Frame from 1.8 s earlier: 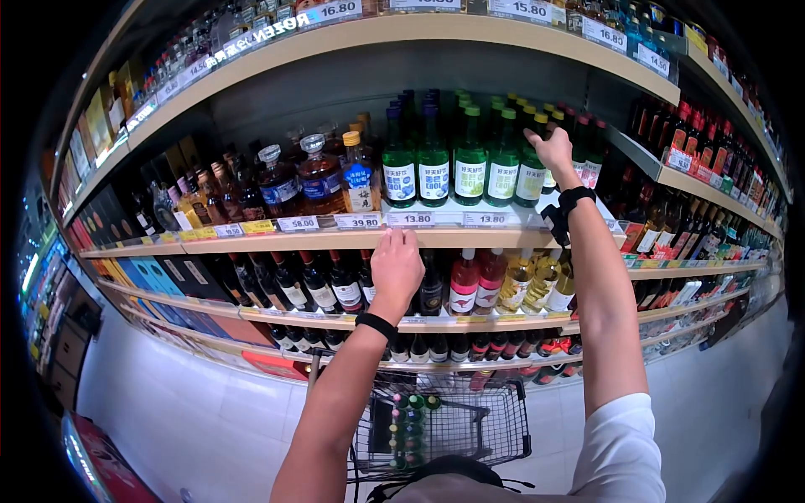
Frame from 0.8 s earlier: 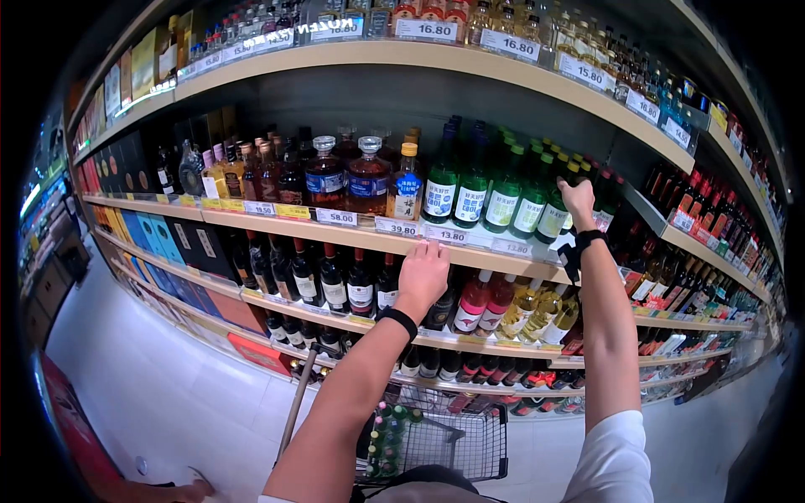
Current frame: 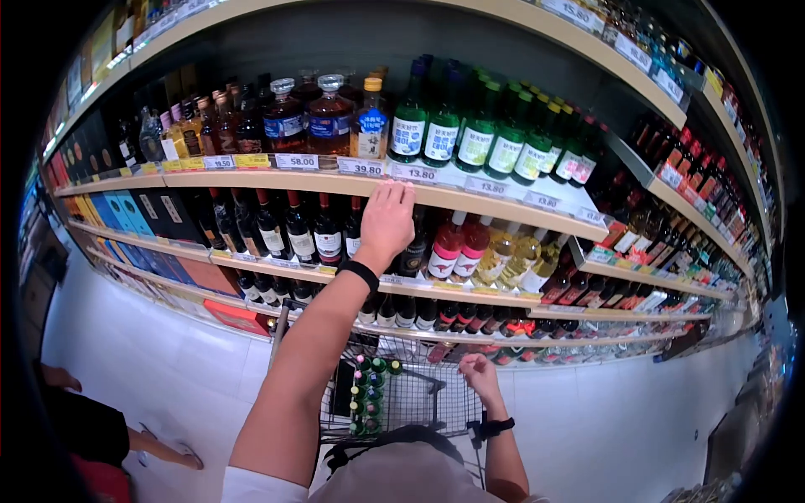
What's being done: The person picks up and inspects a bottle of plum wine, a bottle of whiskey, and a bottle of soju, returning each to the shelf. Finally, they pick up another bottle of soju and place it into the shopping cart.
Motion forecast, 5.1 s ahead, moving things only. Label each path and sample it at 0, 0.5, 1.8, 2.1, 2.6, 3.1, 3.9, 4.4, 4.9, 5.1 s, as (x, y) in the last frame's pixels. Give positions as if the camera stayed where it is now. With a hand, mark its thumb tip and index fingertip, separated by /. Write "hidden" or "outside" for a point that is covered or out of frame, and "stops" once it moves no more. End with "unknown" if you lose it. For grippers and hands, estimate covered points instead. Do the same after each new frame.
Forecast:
green soju bottle with yellow cap: (394, 367) (394, 367) (394, 367) (394, 367) (392, 365) (402, 379) (462, 370) (540, 279) (548, 265) (549, 263)
left hand: (406, 210)/(409, 186) (369, 365)/(369, 354) (296, 405)/(297, 400) (294, 413)/(296, 404) (307, 415)/(308, 409) (345, 394)/(345, 391) (456, 395)/(452, 358) (530, 332)/(517, 298) (537, 306)/(523, 289) (539, 308)/(523, 281)
right hand: (462, 363)/(462, 361) (464, 395)/(461, 395) (406, 408)/(411, 405) (401, 387)/(410, 378) (394, 364)/(395, 360) (402, 381)/(406, 371) (491, 354)/(492, 350) (587, 236)/(573, 217) (593, 224)/(579, 212) (594, 222)/(581, 211)

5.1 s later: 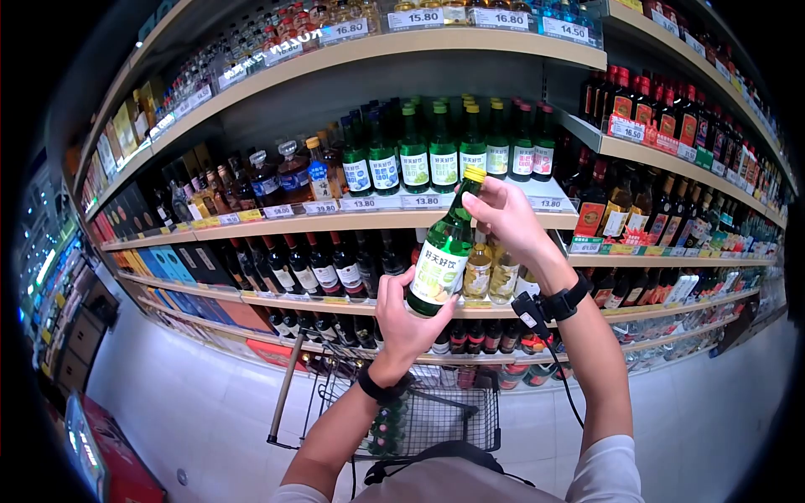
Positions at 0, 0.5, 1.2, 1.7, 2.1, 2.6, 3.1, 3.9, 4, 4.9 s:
green soju bottle with yellow cap: (444, 251) (434, 252) (459, 237) (524, 209) (530, 155) (514, 159) (503, 157) stops
left hand: (448, 299)/(414, 271) (387, 280)/(459, 285) (471, 283)/(433, 262) (430, 234)/(427, 211) (425, 225)/(426, 219) stops
right hand: (462, 198)/(458, 193) (442, 188)/(451, 196) (456, 202)/(463, 195) (533, 172)/(536, 167) (543, 119)/(547, 117) (510, 127)/(521, 124) (499, 127)/(514, 122) (494, 127)/(512, 121) (494, 128)/(513, 121) (522, 210)/(513, 217)

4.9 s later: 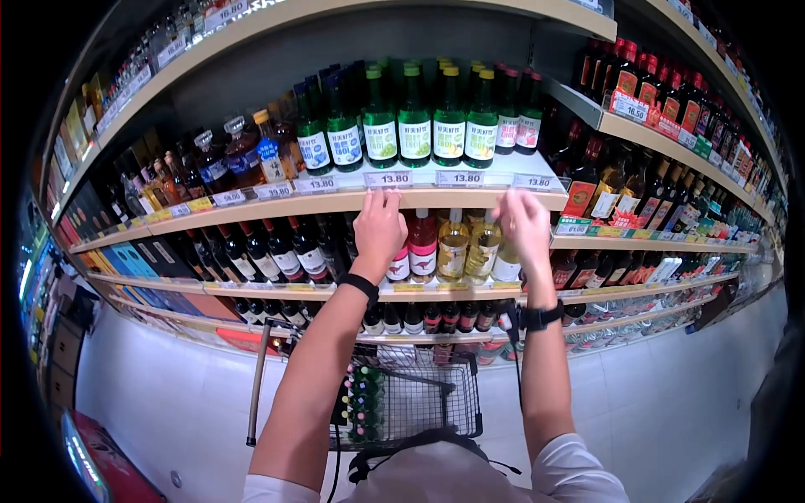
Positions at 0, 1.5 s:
left hand: (393, 211)/(396, 194) (338, 401)/(336, 400)
right hand: (510, 191)/(499, 199) (463, 408)/(458, 409)

